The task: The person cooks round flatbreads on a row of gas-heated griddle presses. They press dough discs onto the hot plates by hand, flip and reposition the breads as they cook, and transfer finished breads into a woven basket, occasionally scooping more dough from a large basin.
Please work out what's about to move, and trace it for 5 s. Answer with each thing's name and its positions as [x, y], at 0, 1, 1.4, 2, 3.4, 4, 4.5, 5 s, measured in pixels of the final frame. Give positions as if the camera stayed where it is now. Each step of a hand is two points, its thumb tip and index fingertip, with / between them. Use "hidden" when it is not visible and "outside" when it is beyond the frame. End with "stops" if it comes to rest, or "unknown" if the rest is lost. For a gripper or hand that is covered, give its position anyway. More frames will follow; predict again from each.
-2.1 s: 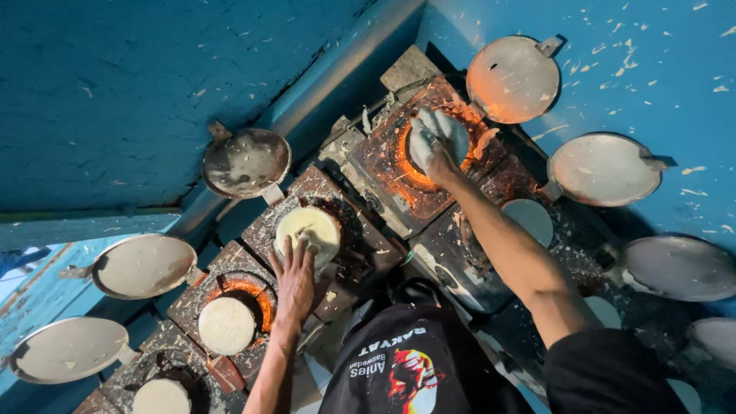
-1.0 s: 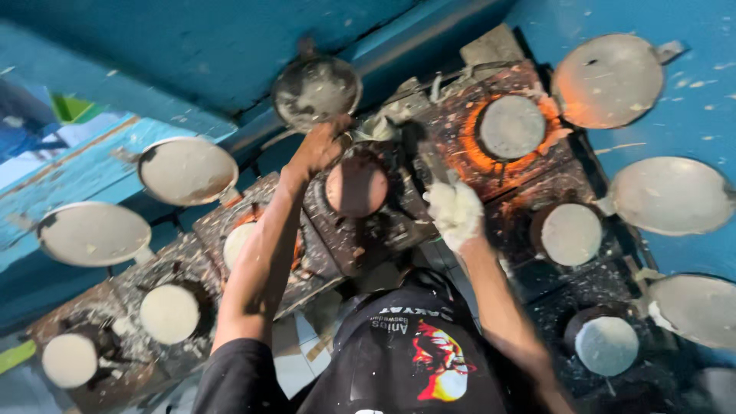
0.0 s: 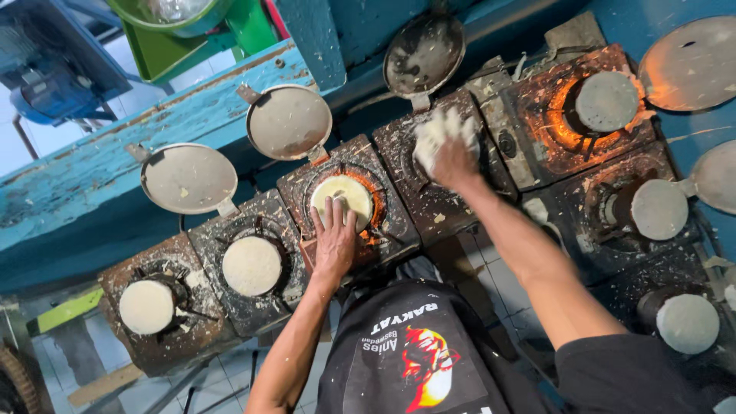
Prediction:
lump of white dough: [443, 138] [449, 139] [497, 102] [455, 159] [348, 192] [360, 170] [396, 155] [293, 247]
stack of thin round flatbreads: [342, 202] [338, 201] [337, 203] [319, 175] [259, 250] [258, 251] [259, 252] [132, 267]
left hand: [347, 230]/[350, 213] [355, 229]/[347, 213] [355, 244]/[345, 215] [309, 200]/[300, 187] [296, 256]/[268, 252] [289, 262]/[269, 256] [294, 264]/[270, 256] [133, 303]/[118, 293]
right hand: [434, 153]/[432, 118] [434, 143]/[434, 123] [508, 81]/[483, 89] [448, 139]/[431, 142] [342, 189]/[339, 170] [359, 158]/[344, 154] [406, 125]/[381, 134] [284, 245]/[280, 237]

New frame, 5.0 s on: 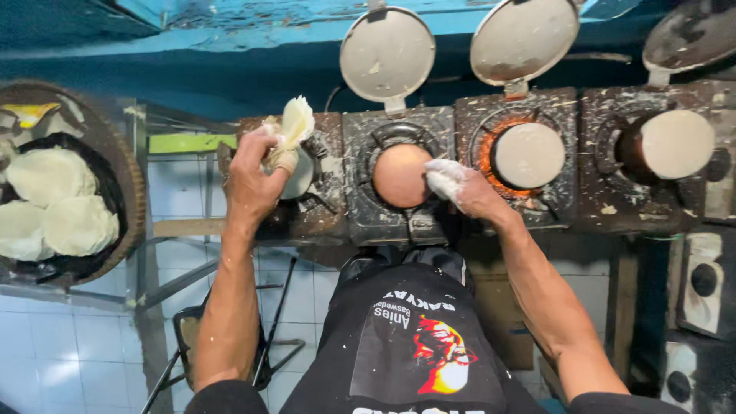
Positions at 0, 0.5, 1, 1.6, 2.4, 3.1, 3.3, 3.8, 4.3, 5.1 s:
lump of white dough: [446, 179] [403, 179] [375, 194] [425, 158] [482, 157] [321, 204] [330, 207] [302, 219] [299, 156] [314, 158]
stack of thin round flatbreads: [293, 127] [284, 164] [283, 160] [282, 161] [286, 163] outside [5, 226] [20, 232] stops
left hand: [289, 162]/[280, 145] [291, 199]/[287, 181] [300, 184]/[284, 165] [293, 193]/[287, 174] [303, 200]/[293, 173] outside outside outside [90, 222]/[85, 208] [221, 191]/[252, 183]
right hand: [442, 173]/[433, 164] [382, 199]/[382, 175] [363, 198]/[374, 165] [404, 151]/[421, 127] [506, 140]/[481, 134] [335, 176]/[306, 177] [341, 178]/[317, 178] [296, 203]/[295, 192] [286, 166]/[290, 151] [293, 165]/[304, 147]

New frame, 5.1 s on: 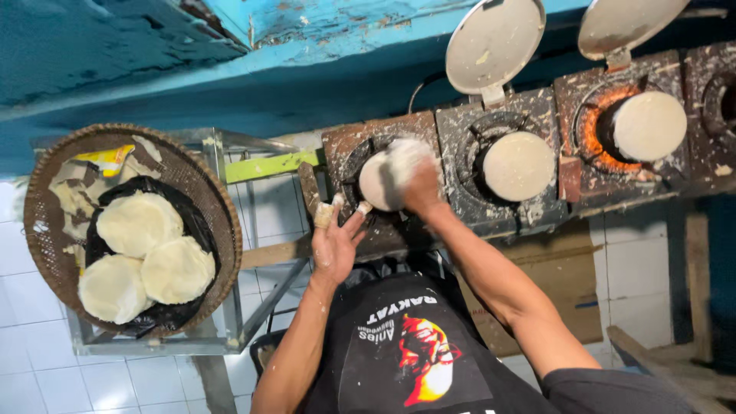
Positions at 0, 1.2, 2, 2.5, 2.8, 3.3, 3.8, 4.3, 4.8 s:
lump of white dough: [408, 163] [697, 274] outside outside outside outside outside outside outside
left hand: [322, 212]/[341, 199] [416, 251]/[405, 234] [678, 353]/[688, 341] [734, 413]/[735, 403] outside outside outside outside outside
right hand: [389, 174]/[394, 153] outside/[673, 229] outside outside outside outside outside outside outside

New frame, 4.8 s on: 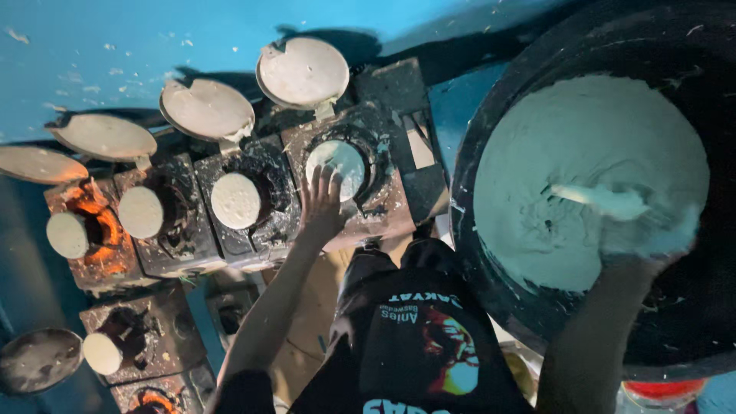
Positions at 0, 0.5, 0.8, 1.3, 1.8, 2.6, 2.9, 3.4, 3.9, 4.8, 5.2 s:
lump of white dough: [633, 216] [580, 250] [515, 254] [479, 272] [477, 228] [458, 210] [389, 170] [334, 163] [347, 165] [312, 173] [355, 166]
stack of thin round flatbreads: [336, 170] [336, 170] [336, 170] [336, 170] [329, 169] [341, 181] [229, 198] [234, 198] [249, 197] [238, 199] [241, 197]
left hand: [350, 206]/[335, 170] [312, 148]/[313, 135] [303, 153]/[303, 129] [347, 157]/[351, 111] [336, 183]/[336, 155] [318, 189]/[294, 166] [221, 204]/[184, 193] [241, 217]/[200, 199] [268, 227]/[250, 203] [262, 231]/[238, 206] [253, 222]/[242, 208]
right hand: [687, 209]/[681, 183] [625, 238]/[617, 207] [544, 246]/[532, 217] [503, 268]/[489, 241] [500, 222]/[474, 189] [457, 196]/[443, 177] [383, 174]/[373, 162] [318, 178]/[311, 153] [341, 188]/[337, 165] [303, 179]/[297, 159] [338, 165]/[340, 152]

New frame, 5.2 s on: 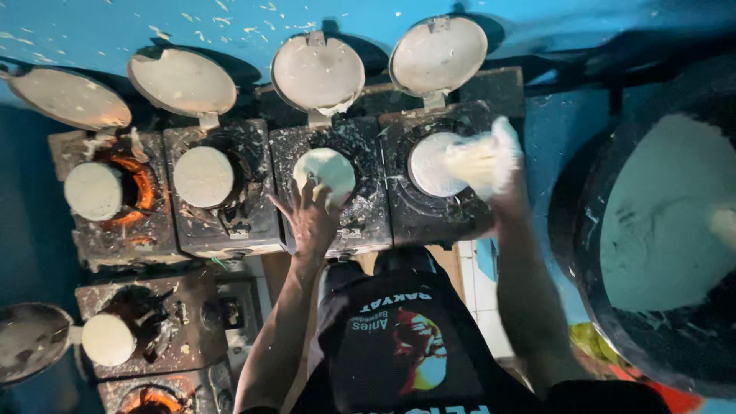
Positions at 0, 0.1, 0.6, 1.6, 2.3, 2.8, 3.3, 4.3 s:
lump of white dough: [483, 161] [469, 188] [376, 189] [313, 202] [393, 138] [350, 152] [191, 161] [198, 190]
stack of thin round flatbreads: [324, 176] [325, 174] [201, 136] [216, 168] [207, 172] [195, 165] [34, 309] [119, 333]
left hand: [336, 205]/[327, 188] [331, 197]/[324, 184] [197, 167]/[192, 152] [222, 194]/[212, 174] [220, 192]/[210, 177] [177, 187]/[172, 172] [47, 331]/[29, 321] [132, 355]/[99, 342]
right hand: [467, 157]/[465, 145] [465, 178]/[461, 168] [361, 196]/[359, 188] [305, 208]/[305, 182] [379, 131]/[382, 115] [350, 133]/[336, 120] [175, 171]/[175, 145] [179, 192]/[185, 168]

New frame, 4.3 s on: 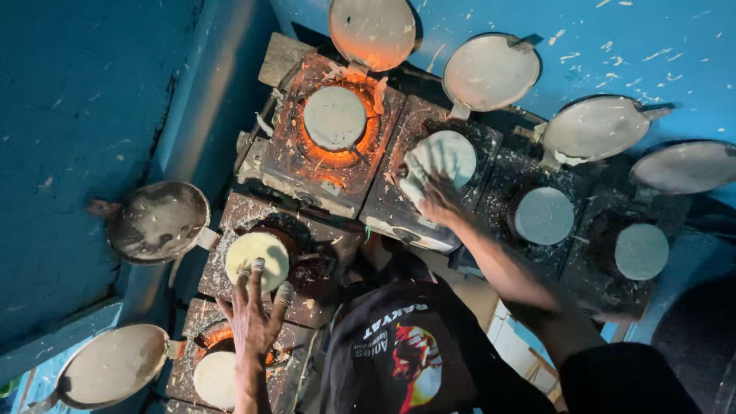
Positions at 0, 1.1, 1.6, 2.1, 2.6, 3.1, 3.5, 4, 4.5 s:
lump of white dough: [428, 170] [526, 152] [367, 121] [332, 119] [322, 127] [320, 119] [341, 69] [325, 145] [237, 256]
stack of thin round flatbreads: [256, 261] [265, 269] [265, 269] [259, 259] [260, 257] [257, 258] [257, 257] [254, 252] [179, 352]
left hand: [285, 293]/[255, 265] [345, 117]/[345, 97] [235, 207]/[224, 184] [272, 290]/[263, 271] [292, 273]/[271, 261] [287, 276]/[267, 266] [286, 280]/[265, 265] [270, 273]/[248, 261] [204, 383]/[186, 374]
right hand: [416, 164]/[420, 144] [533, 127]/[510, 121] [354, 120]/[349, 102] [325, 160]/[304, 123] [309, 160]/[296, 134] [314, 129]/[312, 111] [315, 60]/[322, 52] [303, 122]/[298, 134] [228, 277]/[210, 261]

